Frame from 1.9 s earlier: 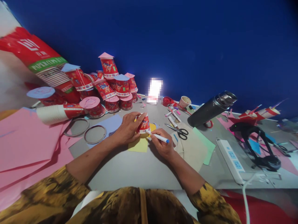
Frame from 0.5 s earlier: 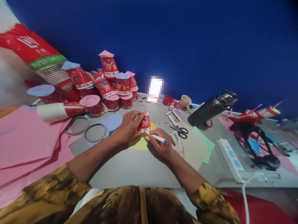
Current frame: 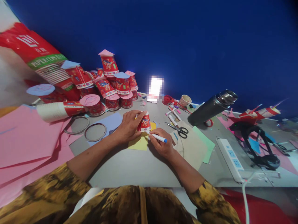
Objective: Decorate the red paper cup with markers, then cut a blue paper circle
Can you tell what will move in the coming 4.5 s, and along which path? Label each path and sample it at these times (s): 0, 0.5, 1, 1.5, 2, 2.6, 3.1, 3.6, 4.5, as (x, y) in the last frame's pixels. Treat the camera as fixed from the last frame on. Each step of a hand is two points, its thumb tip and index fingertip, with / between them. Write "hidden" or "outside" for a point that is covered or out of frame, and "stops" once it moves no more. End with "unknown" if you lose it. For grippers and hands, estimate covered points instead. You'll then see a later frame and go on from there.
red paper cup: (145, 123) (145, 123) (145, 123) (144, 122) (141, 119) (133, 112) (131, 112) (141, 119) hidden
white marker with blue end: (157, 137) (158, 137) (158, 137) (166, 134) (166, 132) (165, 133) (162, 134) (162, 133) (163, 132)
left hand: (140, 129)/(146, 112) (140, 130)/(146, 112) (140, 130)/(147, 113) (139, 128)/(145, 111) (136, 126)/(141, 109) (128, 109)/(138, 114) (128, 110)/(140, 115) (138, 124)/(133, 111) unknown
right hand: (149, 136)/(148, 135) (150, 135)/(148, 135) (150, 135)/(148, 135) (158, 131)/(156, 130) (160, 130)/(158, 128) (160, 130)/(158, 129) (158, 132)/(155, 133) (159, 133)/(156, 130) (156, 135)/(157, 128)

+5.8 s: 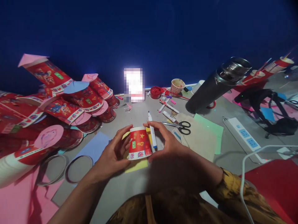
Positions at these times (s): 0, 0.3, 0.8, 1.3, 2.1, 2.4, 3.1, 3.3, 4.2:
red paper cup: (139, 143) (140, 141) (138, 142) (135, 139) (130, 132) (132, 133) stops
white marker with blue end: (152, 131) (154, 131) (154, 131) (164, 139) (164, 129) (162, 124) (160, 128) (161, 130) (163, 129)
left hand: (136, 159)/(133, 127) (138, 159)/(135, 128) (134, 155)/(134, 128) (128, 152)/(130, 126) (133, 143)/(123, 124) (133, 144)/(125, 123) (130, 144)/(125, 123) (131, 144)/(125, 123) (129, 146)/(126, 124)
right hand: (144, 165)/(143, 125) (145, 162)/(147, 124) (147, 154)/(147, 126) (157, 139)/(155, 140) (158, 128)/(158, 129) (157, 126)/(157, 123) (155, 129)/(156, 128) (155, 129)/(158, 132) (156, 128)/(158, 129)

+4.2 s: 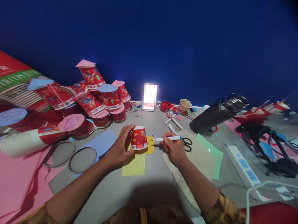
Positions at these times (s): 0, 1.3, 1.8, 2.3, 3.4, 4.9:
red paper cup: (139, 138) (153, 141) (152, 170) (138, 146) (140, 149) (141, 150)
white marker with blue end: (168, 139) (173, 138) (164, 148) (165, 157) (159, 161) (160, 163)
left hand: (133, 148)/(136, 126) (147, 154)/(140, 135) (143, 177)/(157, 146) (133, 157)/(139, 134) (135, 161)/(142, 135) (135, 161)/(144, 137)
right hand: (163, 136)/(162, 138) (164, 136)/(164, 136) (153, 151)/(153, 148) (156, 155)/(157, 154) (150, 161)/(148, 161) (151, 161)/(150, 164)

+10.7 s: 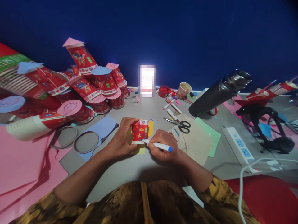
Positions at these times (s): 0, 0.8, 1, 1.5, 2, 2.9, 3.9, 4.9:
red paper cup: (140, 132) (141, 133) (142, 133) (141, 134) (142, 134) (141, 134) (140, 130) (147, 123)
white marker with blue end: (158, 145) (160, 145) (161, 143) (160, 141) (161, 141) (161, 142) (163, 124) (168, 125)
left hand: (135, 142)/(140, 121) (137, 143)/(143, 123) (138, 143)/(142, 123) (138, 142)/(142, 123) (137, 143)/(142, 123) (137, 142)/(143, 124) (138, 141)/(139, 116) (139, 135)/(133, 118)
right hand: (149, 144)/(150, 147) (150, 142)/(151, 145) (152, 141)/(153, 144) (152, 139)/(152, 143) (152, 139)/(152, 143) (152, 140)/(153, 144) (155, 129)/(156, 120) (162, 125)/(162, 120)

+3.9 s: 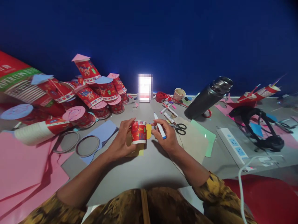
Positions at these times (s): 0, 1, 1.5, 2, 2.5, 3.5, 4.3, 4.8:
red paper cup: (139, 133) (145, 126) (146, 152) (140, 142) (141, 144) (142, 146) stops
white marker with blue end: (160, 126) (165, 127) (161, 134) (170, 128) (162, 139) (163, 142) stops
left hand: (137, 143)/(138, 120) (138, 138)/(133, 122) (139, 153)/(156, 144) (144, 162)/(142, 127) (145, 164)/(144, 131) (146, 165)/(145, 133) stops
right hand: (153, 131)/(154, 123) (159, 128)/(159, 123) (158, 140)/(153, 135) (159, 129)/(158, 127) (153, 139)/(153, 139) (154, 140)/(153, 143) stops

